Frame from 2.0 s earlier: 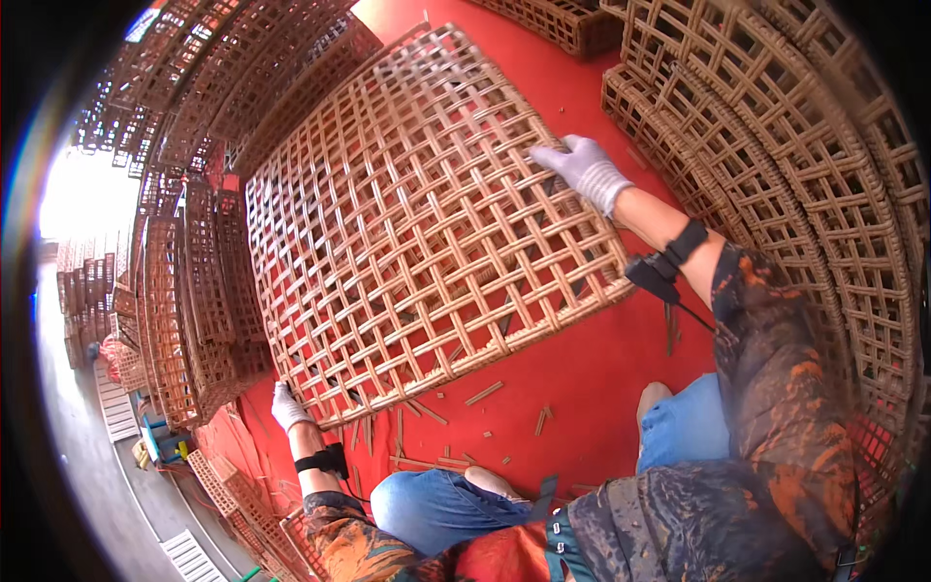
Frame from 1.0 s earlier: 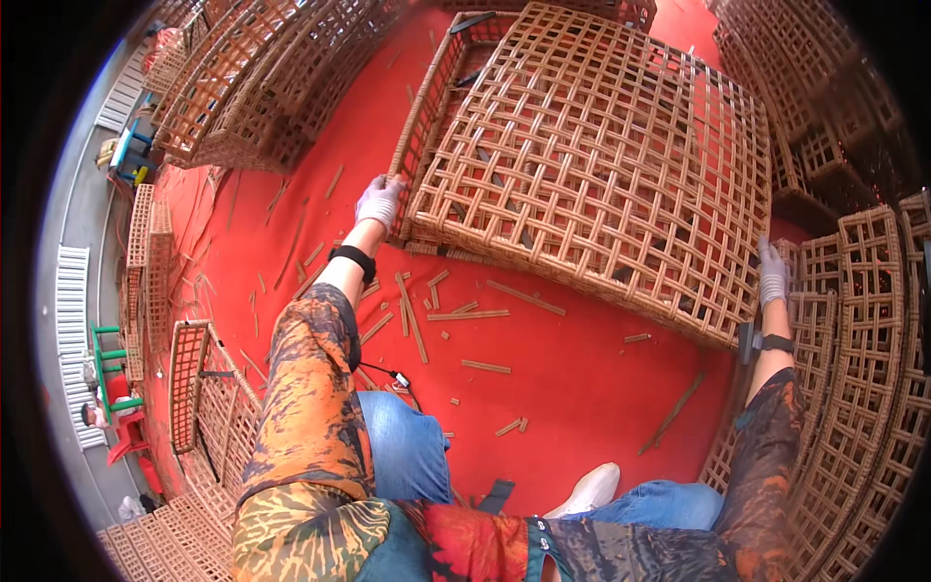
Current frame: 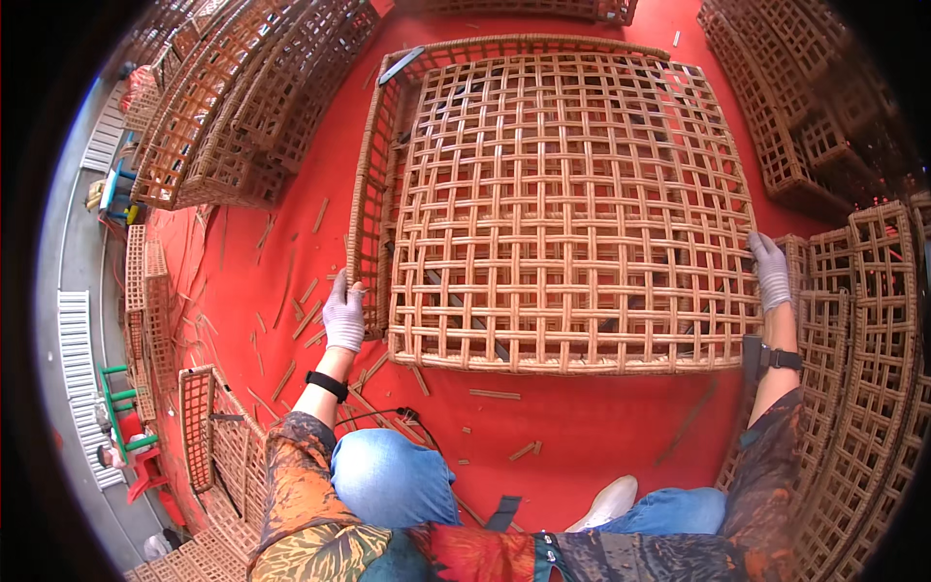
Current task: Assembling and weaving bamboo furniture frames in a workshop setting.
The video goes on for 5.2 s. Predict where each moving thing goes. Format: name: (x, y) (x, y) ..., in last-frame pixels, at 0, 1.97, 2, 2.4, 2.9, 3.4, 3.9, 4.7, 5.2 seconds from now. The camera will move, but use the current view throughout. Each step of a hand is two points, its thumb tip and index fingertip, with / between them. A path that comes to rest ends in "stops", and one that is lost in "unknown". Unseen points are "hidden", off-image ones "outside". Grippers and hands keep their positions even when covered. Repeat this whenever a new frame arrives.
flat woven lattice panel: (567, 215) (581, 274) (568, 274) (566, 281) (563, 270) (570, 272) (541, 276) (550, 289) (572, 264)
woven frame with two raised sides: (512, 196) (419, 220) (419, 220) (434, 210) (435, 202) (479, 183) (454, 188) (539, 215) (567, 222)
left hand: (356, 284)/(342, 268) (362, 275)/(377, 279) (363, 270)/(377, 274) (375, 243)/(382, 241) (362, 266)/(369, 264) (307, 283)/(317, 289) (325, 337)/(341, 330) (338, 209)/(341, 205) (384, 199)/(399, 204)
right hand: (753, 233)/(751, 235) (766, 257)/(774, 255) (761, 257)/(769, 258) (753, 277)/(760, 281) (752, 284)/(741, 294) (761, 268)/(768, 275) (655, 111)/(666, 104) (750, 282)/(754, 284) (757, 304)/(751, 307)

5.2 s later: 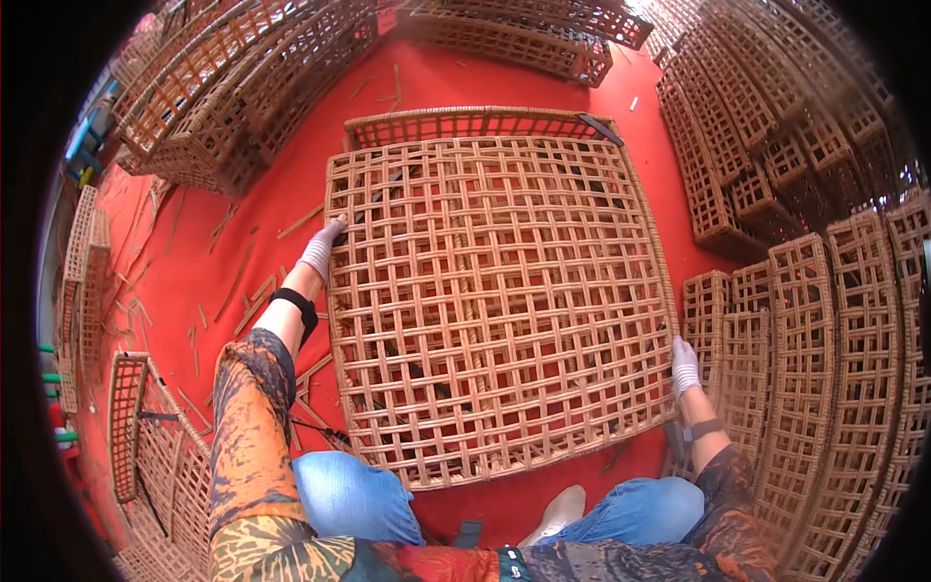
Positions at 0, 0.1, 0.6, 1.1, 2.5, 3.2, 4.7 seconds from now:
flat woven lattice panel: (498, 303) (494, 300) (496, 291) (492, 287) (478, 282) (484, 306) (484, 269)
left hand: (337, 220)/(349, 227) (340, 215)/(351, 220) (345, 210)/(348, 203) (343, 348)/(330, 322) (297, 337)/(296, 331) (274, 341)/(276, 335) (300, 311)/(297, 301)
right hand: (673, 336)/(668, 340) (676, 339)/(669, 344) (670, 339)/(662, 342) (659, 385)/(654, 386) (621, 388)/(627, 371) (606, 398)/(609, 384) (629, 371)/(629, 357)

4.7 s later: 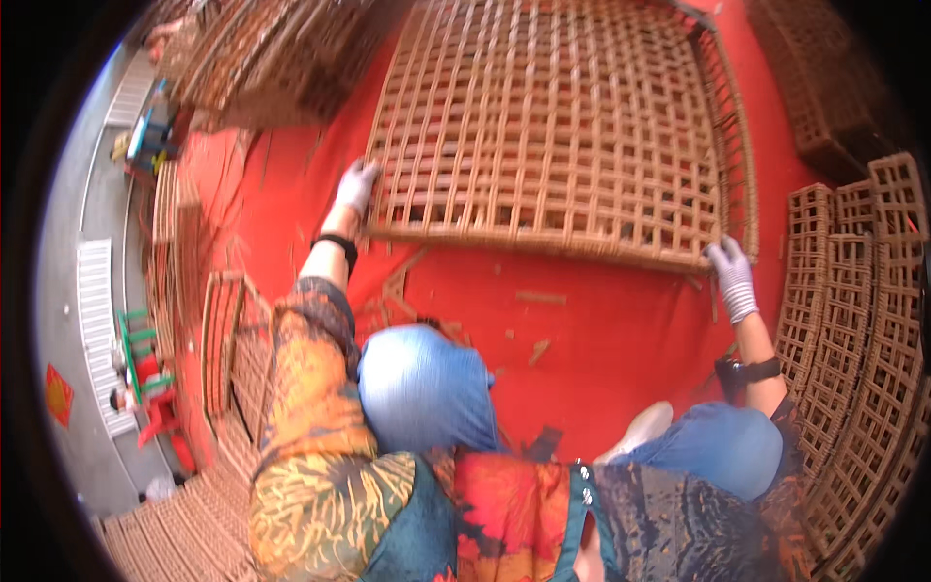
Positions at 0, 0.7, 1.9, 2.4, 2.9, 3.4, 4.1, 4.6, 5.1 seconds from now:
flat woven lattice panel: (550, 124) (546, 146) (535, 123) (542, 129) (558, 156) stops
woven frame with two raised sides: (244, 356) (244, 356) (244, 356) (244, 356) (244, 356) (271, 389) (161, 514) hidden hidden
left hand: (372, 163)/(372, 161) (361, 192)/(363, 198) (366, 180)/(368, 184) (371, 176)/(373, 181) (319, 231)/(298, 226) (323, 368)/(302, 382) (150, 531)/(152, 534) unknown
right hand: (708, 244)/(710, 234) (712, 251)/(714, 242) (704, 256)/(708, 245) (749, 229)/(761, 220) (745, 174)/(745, 156) (692, 169)/(677, 150) (876, 336)/(867, 308) unknown

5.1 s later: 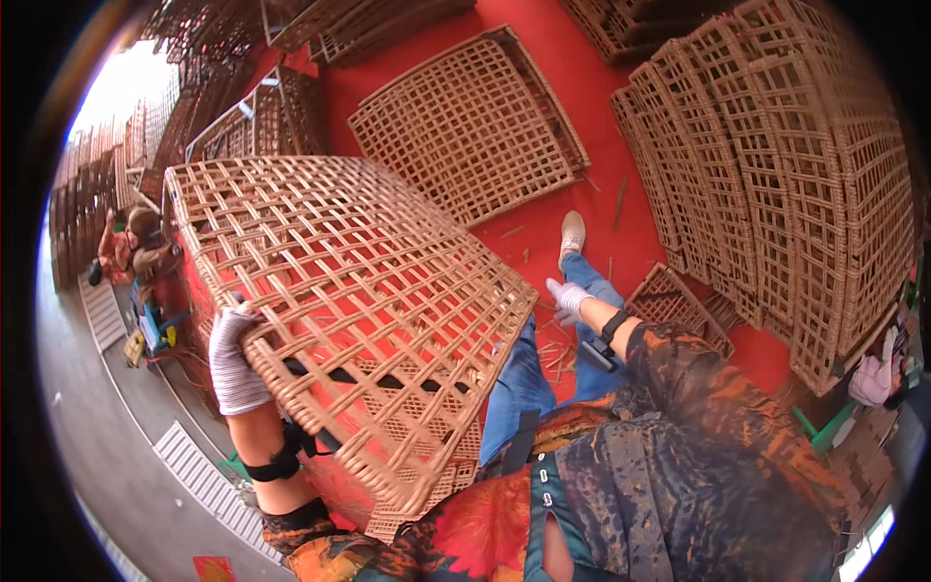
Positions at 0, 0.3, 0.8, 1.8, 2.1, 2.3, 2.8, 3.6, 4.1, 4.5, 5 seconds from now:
woven frame with two raised sides: (356, 306) (418, 208) (447, 171) (503, 123) (479, 137) (489, 141) (470, 142) (473, 144) (474, 126) (495, 138) (476, 131)
left hand: (243, 311)/(244, 295) (242, 249)/(246, 228) (247, 183)/(255, 176) (461, 123)/(452, 117) (400, 248)/(377, 257) (409, 228)/(416, 233) (398, 229)/(390, 230) (465, 242)/(453, 247) (437, 194)/(416, 195) (434, 201)/(425, 207) (511, 220)/(511, 225)
right hand: (546, 279)/(555, 292) (594, 249)/(579, 260) (580, 231)/(569, 243) (549, 195)/(547, 195) (532, 199)/(530, 199) (541, 207)/(538, 208) (528, 206)/(526, 207) (570, 144)/(573, 142) (599, 121)/(607, 122) (589, 193)/(593, 197) (558, 79)/(569, 73)

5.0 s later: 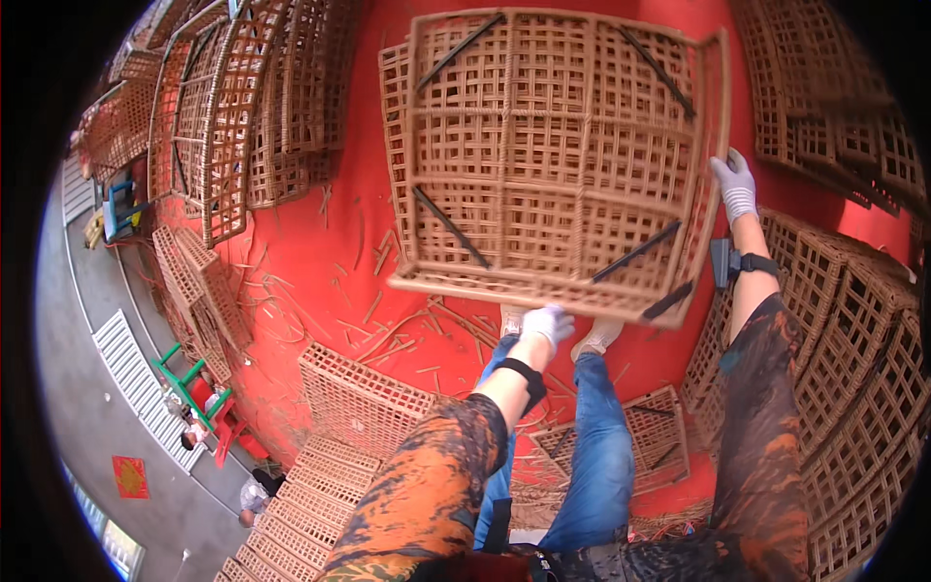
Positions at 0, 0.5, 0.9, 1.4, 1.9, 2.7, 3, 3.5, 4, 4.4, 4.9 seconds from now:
woven frame with two raised sides: (550, 163) (503, 156) (527, 158) (538, 162) (521, 178) (552, 157) (551, 168) (557, 145) (535, 168) stops
flat woven lattice panel: (633, 444) (633, 444) (633, 444) (633, 444) (633, 444) (633, 444) (633, 444) (633, 444) (615, 452) (626, 449) (622, 534)
left hand: (535, 304)/(530, 303) (434, 305)/(434, 301) (430, 293)/(433, 294) (436, 290)/(436, 290) (429, 282)/(431, 289) (512, 283)/(505, 271) (513, 286)/(505, 277) (511, 266)/(505, 254) (493, 328)/(502, 314) (500, 358)/(504, 351) (535, 460)/(536, 448)
right hand: (699, 160)/(710, 153) (665, 230)/(677, 229) (665, 252)/(677, 252) (671, 248)/(683, 248) (707, 288)/(699, 288) (559, 464)/(556, 460) (561, 472)/(557, 469) (557, 466)/(554, 464) (570, 415)/(573, 422) (579, 428)/(583, 430) (620, 565)/(624, 565)

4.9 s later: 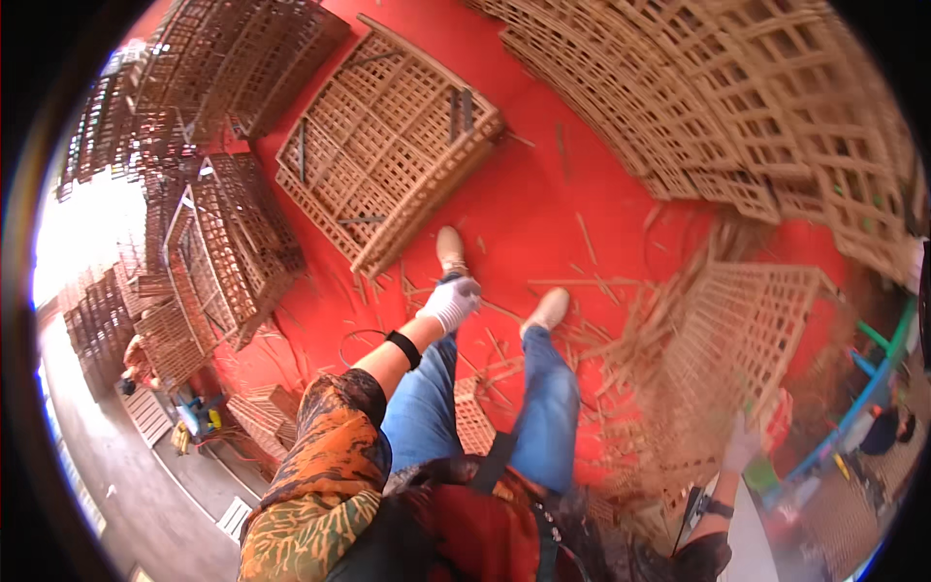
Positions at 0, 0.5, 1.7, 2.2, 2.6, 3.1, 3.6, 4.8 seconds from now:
flat woven lattice panel: (727, 371) (639, 379) (370, 112) (353, 117) (360, 72) (413, 126) (427, 136) (374, 108)
left hand: (473, 301)/(474, 294) (436, 307)/(441, 295) (282, 247)/(299, 240) (275, 263)/(281, 260) (248, 232)/(248, 228) (270, 229)/(294, 229) (279, 250)/(288, 249) (328, 308)/(328, 310)
right hand: (739, 405)/(751, 406) (684, 479)/(694, 470) outside outside outside outside outside (633, 58)/(645, 68)

